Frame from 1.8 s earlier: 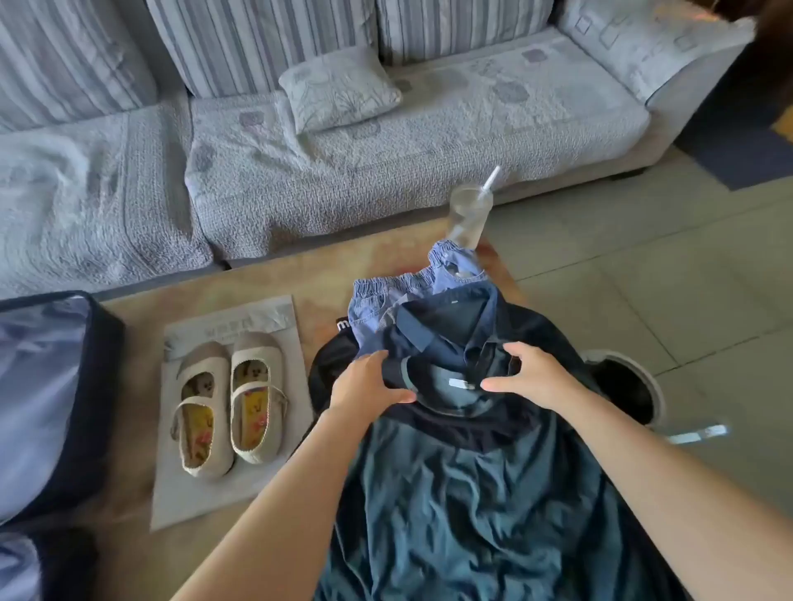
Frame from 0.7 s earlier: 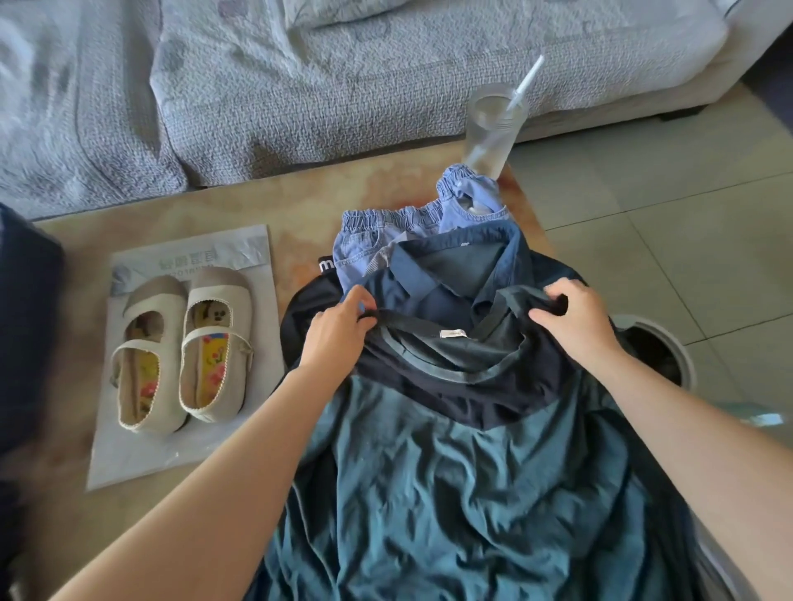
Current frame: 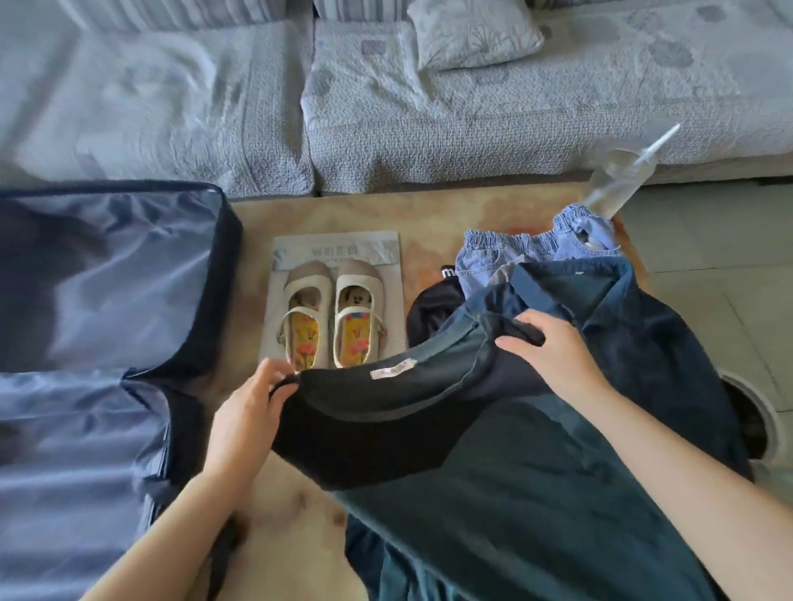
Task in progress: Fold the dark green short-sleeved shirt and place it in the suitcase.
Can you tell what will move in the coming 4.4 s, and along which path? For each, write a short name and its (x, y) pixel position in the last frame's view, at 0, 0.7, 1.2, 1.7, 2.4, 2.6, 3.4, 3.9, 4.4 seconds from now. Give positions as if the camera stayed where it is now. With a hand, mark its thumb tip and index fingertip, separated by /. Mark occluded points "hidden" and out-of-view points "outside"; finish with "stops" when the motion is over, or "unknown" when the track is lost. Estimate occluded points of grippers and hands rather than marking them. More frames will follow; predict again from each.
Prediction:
dark green shirt with black shoulders: (520, 514) (461, 466) (467, 466) (464, 483) (408, 490) (405, 489) (418, 491) (404, 486) (399, 502)
left hand: (296, 381)/(295, 374) (297, 318)/(287, 309) (323, 513)/(305, 509) (341, 496)/(343, 495) (282, 517)/(255, 493) (282, 536)/(245, 501) (295, 586)/(286, 577) (265, 589)/(268, 586) outside/(277, 578)
right hand: (498, 343)/(511, 342) (462, 293)/(478, 288) (359, 587)/(368, 543) (402, 561)/(408, 551) (253, 590)/(253, 578) outside/(289, 570) (551, 515)/(571, 495) (553, 559)/(564, 565) outside

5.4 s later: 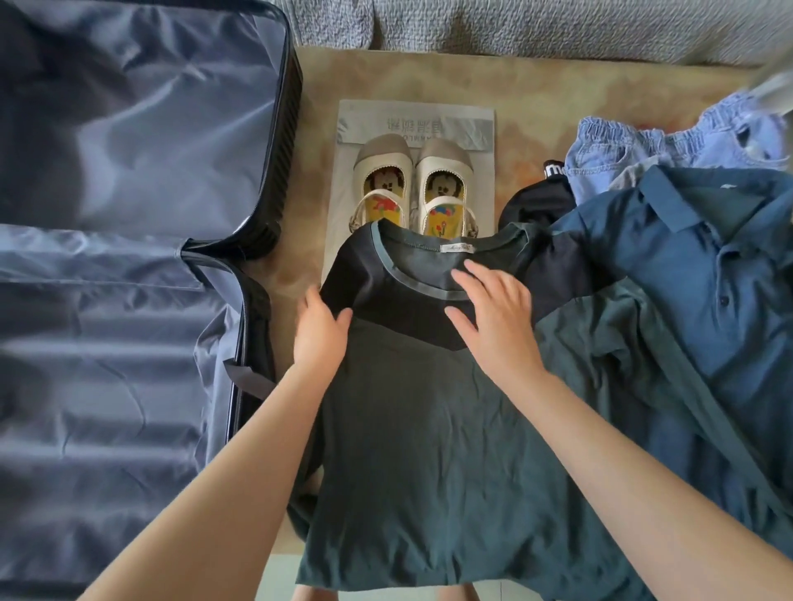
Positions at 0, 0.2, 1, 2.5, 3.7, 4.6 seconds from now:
dark green shirt with black shoulders: (452, 409) (453, 404) (439, 392) (456, 387) (469, 399) (506, 392)
left hand: (345, 307)/(317, 281) (343, 290)/(311, 277) (289, 278)/(285, 235) (340, 212)/(333, 206) (572, 379)/(576, 321) (594, 226)/(594, 218)
right hand: (451, 305)/(458, 273) (384, 242)/(398, 201) (372, 225)/(372, 216) (559, 211)/(570, 207) (683, 291)/(705, 282) (749, 363)/(768, 391)

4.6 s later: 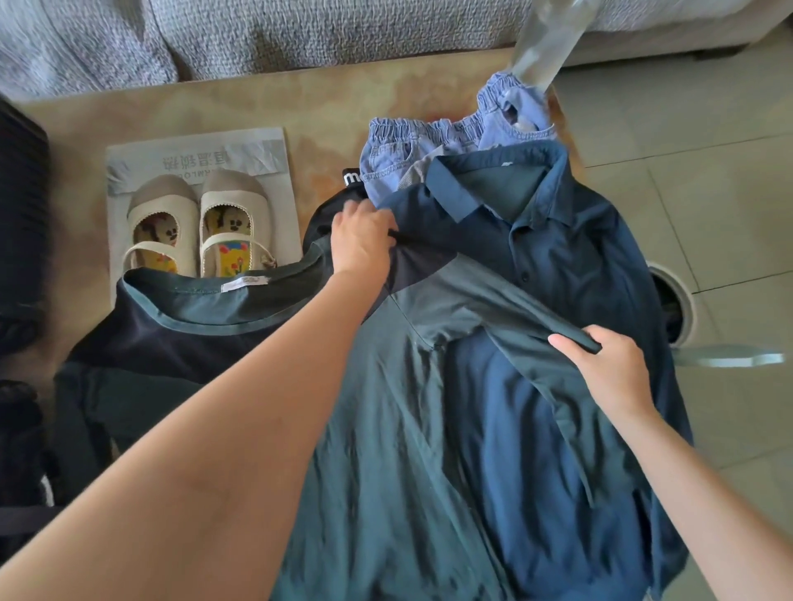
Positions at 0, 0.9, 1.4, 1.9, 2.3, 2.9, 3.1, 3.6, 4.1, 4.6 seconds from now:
dark green shirt with black shoulders: (328, 427) (283, 444) (282, 450) (290, 447) (291, 452) (270, 446) (280, 440) (285, 439) (280, 444) (279, 448)
left hand: (386, 230)/(388, 221) (342, 402)/(368, 402) (365, 407)/(371, 397) (360, 446)/(339, 427) (255, 402)/(255, 402) (114, 364)/(80, 349) (139, 378)/(116, 362) (139, 371)/(124, 370) (116, 367)/(95, 356) (105, 357)/(93, 355)
right hand: (552, 334)/(573, 357) (403, 437)/(368, 387) (423, 451)/(429, 434) (425, 393)/(407, 370) (384, 319)/(384, 315) (324, 279)/(335, 247) (360, 339)/(367, 300) (411, 335)/(405, 315) (422, 337)/(416, 333) (405, 346)/(404, 334)

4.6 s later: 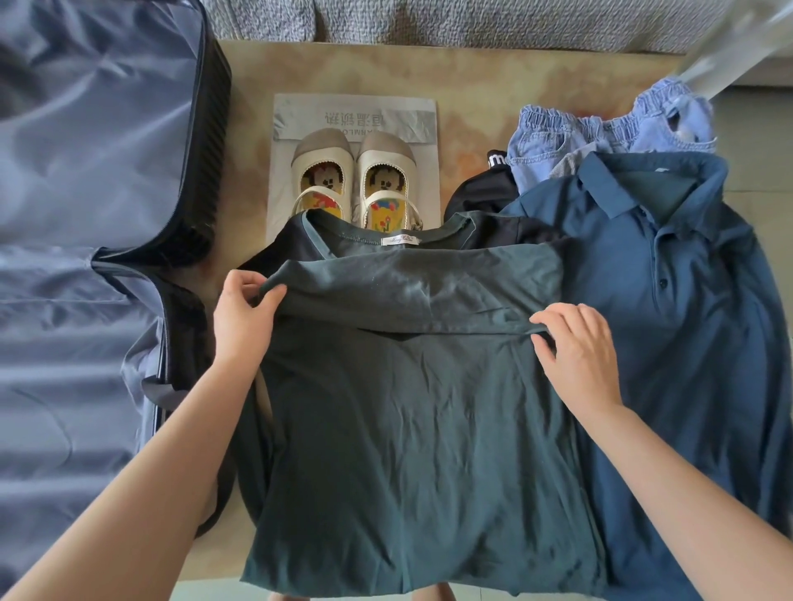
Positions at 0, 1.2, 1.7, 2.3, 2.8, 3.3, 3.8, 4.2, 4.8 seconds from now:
left hand: (280, 284)/(268, 280) (354, 322)/(347, 276) (289, 394)/(278, 355) (266, 470)/(285, 429) (266, 456)/(283, 419) (233, 436)/(240, 408) (322, 460)/(339, 444) (317, 482)/(302, 451) (254, 586)/(265, 518)
right hand: (543, 327)/(540, 316) (497, 316)/(517, 276) (422, 379)/(425, 341) (375, 446)/(360, 425) (284, 479)/(284, 452) (302, 430)/(292, 440) (384, 395)/(393, 385) (402, 421)/(408, 419) (417, 403)/(421, 386)

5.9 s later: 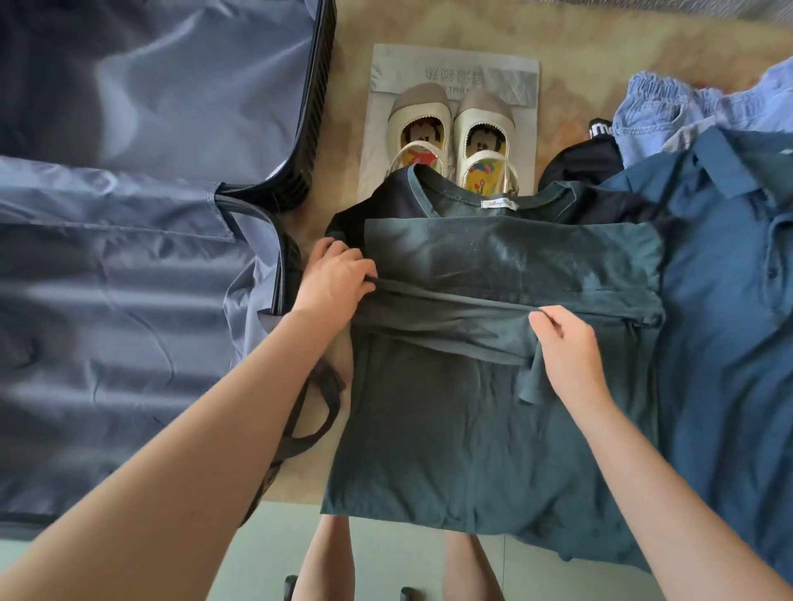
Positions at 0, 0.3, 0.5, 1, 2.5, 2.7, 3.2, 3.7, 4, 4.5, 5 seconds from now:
dark green shirt with black shoulders: (498, 357) (495, 357) (496, 356) (496, 354) (488, 345) (492, 343) (489, 343) (491, 347) (488, 348) (498, 353) (495, 355)
left hand: (374, 276)/(372, 269) (356, 218)/(355, 218) (351, 211)/(344, 219) (361, 216)/(348, 211) (335, 295)/(322, 285) (326, 302)/(313, 285) (353, 296)/(331, 268) (390, 315)/(359, 278) (387, 301)/(365, 267) (365, 243)/(347, 207) (403, 239)/(374, 198)
right hand: (536, 316)/(535, 333) (565, 313)/(548, 300) (584, 263)/(570, 262) (568, 228)/(572, 223) (309, 195)/(326, 208) (322, 171)/(329, 194) (375, 243)/(362, 236) (420, 303)/(401, 265) (438, 301)/(418, 263) (492, 326)/(487, 284) (510, 305)/(517, 268)

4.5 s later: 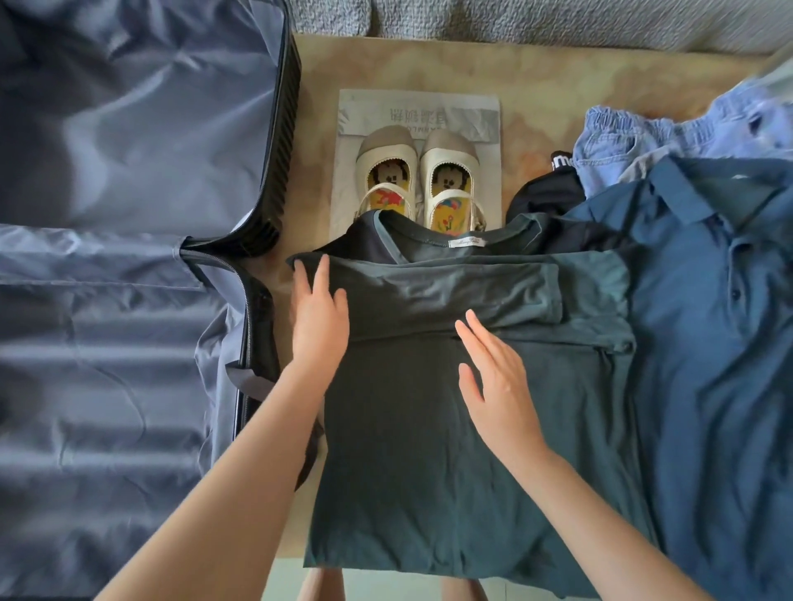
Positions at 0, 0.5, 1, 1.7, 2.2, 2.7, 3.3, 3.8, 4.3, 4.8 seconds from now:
dark green shirt with black shoulders: (473, 390) (472, 391) (468, 390) (488, 392) (488, 397) (499, 395) (496, 393) (500, 392) (508, 392) (510, 389)
left hand: (336, 285)/(317, 250) (373, 280)/(342, 241) (319, 283)/(285, 254) (325, 243)/(319, 249) (362, 244)/(355, 243) (395, 246)/(391, 246) (343, 251)/(342, 251) (377, 263)/(374, 265) (423, 267)/(434, 247) (403, 236)/(407, 218)
right hand: (465, 364)/(458, 321) (484, 340)/(489, 301) (495, 358)/(486, 324) (326, 363)/(357, 324) (377, 350)/(374, 336) (426, 330)/(408, 299) (412, 319)/(391, 282) (417, 307)/(411, 276) (468, 324)/(464, 329) (474, 305)/(483, 304)

